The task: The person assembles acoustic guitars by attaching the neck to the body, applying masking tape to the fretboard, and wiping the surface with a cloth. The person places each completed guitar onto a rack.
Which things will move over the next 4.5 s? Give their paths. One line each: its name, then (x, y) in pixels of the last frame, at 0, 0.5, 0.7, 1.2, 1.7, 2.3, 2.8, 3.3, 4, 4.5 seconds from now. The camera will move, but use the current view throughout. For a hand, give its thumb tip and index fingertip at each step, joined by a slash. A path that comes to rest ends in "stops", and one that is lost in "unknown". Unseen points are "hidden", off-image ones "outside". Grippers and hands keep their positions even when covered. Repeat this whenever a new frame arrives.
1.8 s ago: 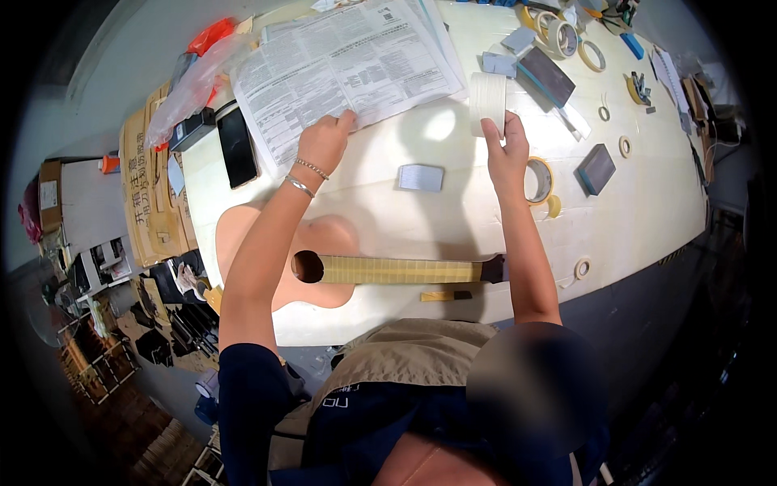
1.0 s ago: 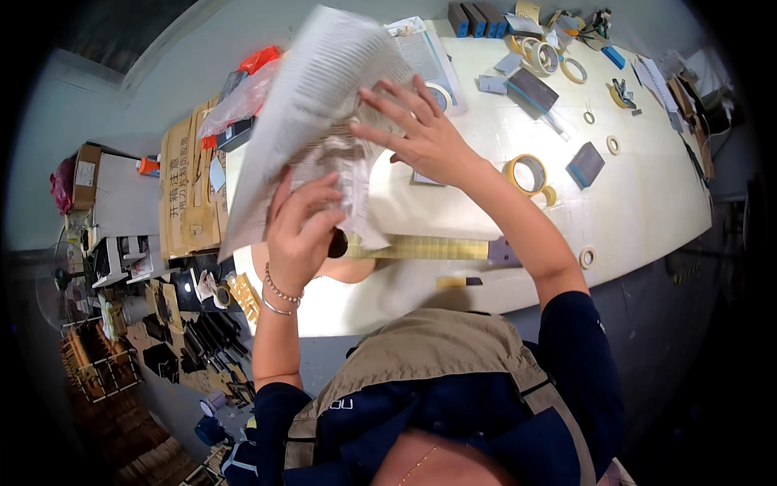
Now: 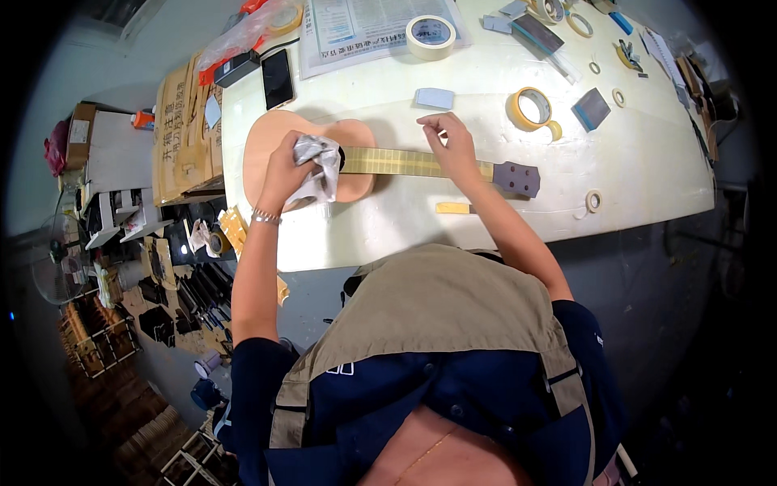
small wooden guitar: (364, 160) (364, 160) (364, 160) (364, 160) (364, 160) (364, 160) (364, 160) (391, 152) (442, 157) (452, 163)
newspaper sheet: (316, 168) (329, 173) (319, 165) (332, 161) (332, 160) (334, 159) (333, 160) hidden hidden hidden
thin masking tape roll: (594, 200) (594, 200) (594, 200) (594, 200) (594, 200) (594, 200) (594, 200) (594, 200) (579, 238) (535, 219)
left hand: (308, 166)/(306, 138) (334, 151)/(342, 114) (317, 165)/(338, 123) (323, 156)/(335, 126) (309, 161)/(315, 147) (330, 175)/(332, 165) (318, 165)/(317, 160) (407, 151)/(411, 126) (384, 168)/(395, 172) (440, 200)/(446, 209)
right hand: (426, 133)/(422, 127) (425, 140)/(427, 139) (426, 139)/(427, 138) (426, 137)/(427, 136) (427, 134)/(429, 132) (429, 135)/(428, 133) (431, 133)/(431, 130) (570, 196)/(569, 199) (567, 245)/(568, 230) (494, 220)/(513, 198)

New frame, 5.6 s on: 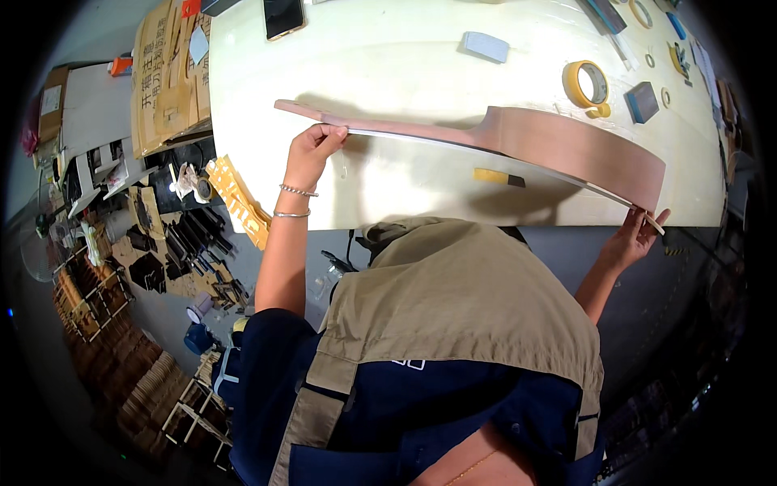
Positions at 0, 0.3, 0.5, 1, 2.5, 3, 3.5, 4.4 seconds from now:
small wooden guitar: (500, 131) (499, 132) (499, 129) (499, 129) (499, 129) (624, 93) (500, 28) (508, 64)
thin masking tape roll: (653, 224) (653, 223) (652, 223) (646, 219) (620, 200) (728, 285) (738, 292) hidden
left hand: (343, 129)/(344, 134) (341, 132)/(342, 134) (337, 132)/(332, 128) (346, 148)/(355, 126) (561, 180)/(604, 149) unknown
right hand: (642, 212)/(663, 211) (641, 212)/(662, 212) (639, 211)/(661, 212) (629, 204)/(655, 208) (598, 178)/(625, 188) (700, 247)/(744, 234) unknown

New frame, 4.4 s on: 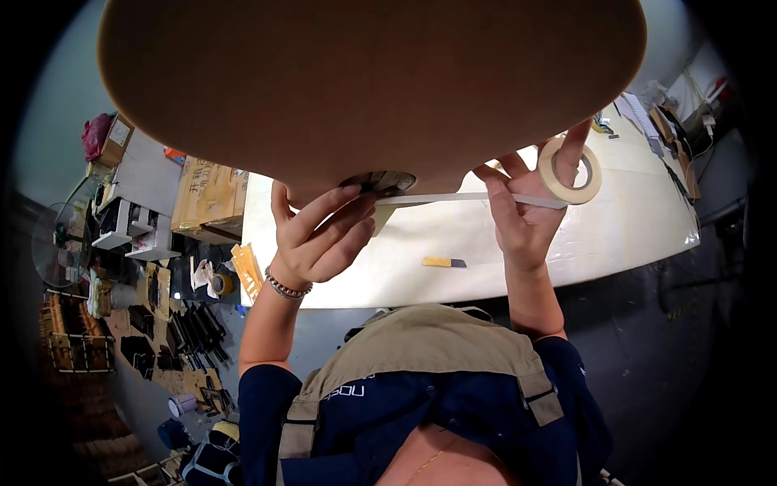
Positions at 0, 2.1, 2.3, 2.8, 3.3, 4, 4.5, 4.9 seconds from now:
small wooden guitar: (382, 152) (372, 223) (382, 228) (384, 236) stops
thin masking tape roll: (569, 170) (429, 235) (438, 232) (444, 245) (469, 250) (540, 255) stops
left hand: (365, 215)/(371, 220) (365, 264)/(345, 244) (371, 267)/(356, 247) (366, 268)/(358, 256) (353, 259)/(358, 254) (363, 272)/(368, 257) (384, 279)/(395, 250) (424, 278)/(452, 255)
right hand: (496, 177)/(584, 115) (427, 256)/(416, 216) (422, 261)/(425, 213) (436, 254)/(441, 225) (458, 251)/(479, 227) (525, 252)/(543, 239) (521, 255)/(540, 239) (518, 256)/(538, 240)

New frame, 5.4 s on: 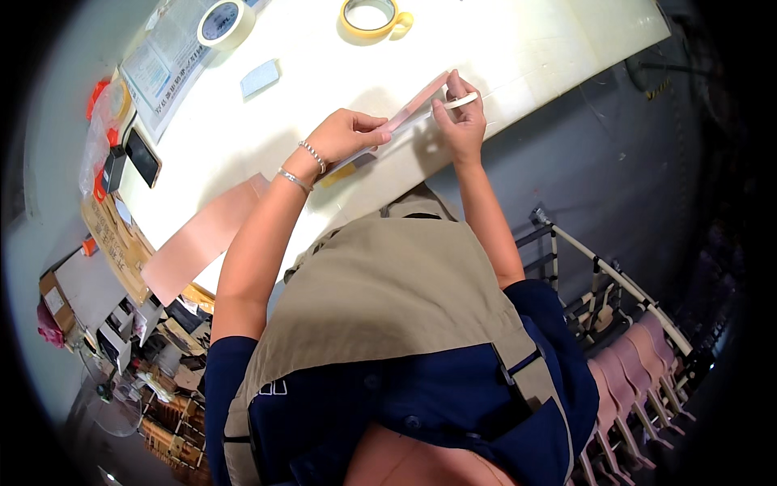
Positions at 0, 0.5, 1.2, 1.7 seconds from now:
small wooden guitar: (255, 194) (252, 196) (252, 220) (257, 213)
thin masking tape roll: (463, 101) (536, 144) (500, 91) (500, 91)
left hand: (388, 137)/(384, 127) (382, 145)/(376, 119) (370, 170)/(355, 140) (268, 222)/(250, 201)
right hand: (432, 102)/(451, 72) (508, 137)/(520, 129) (383, 150)/(371, 132) (395, 146)/(381, 130)

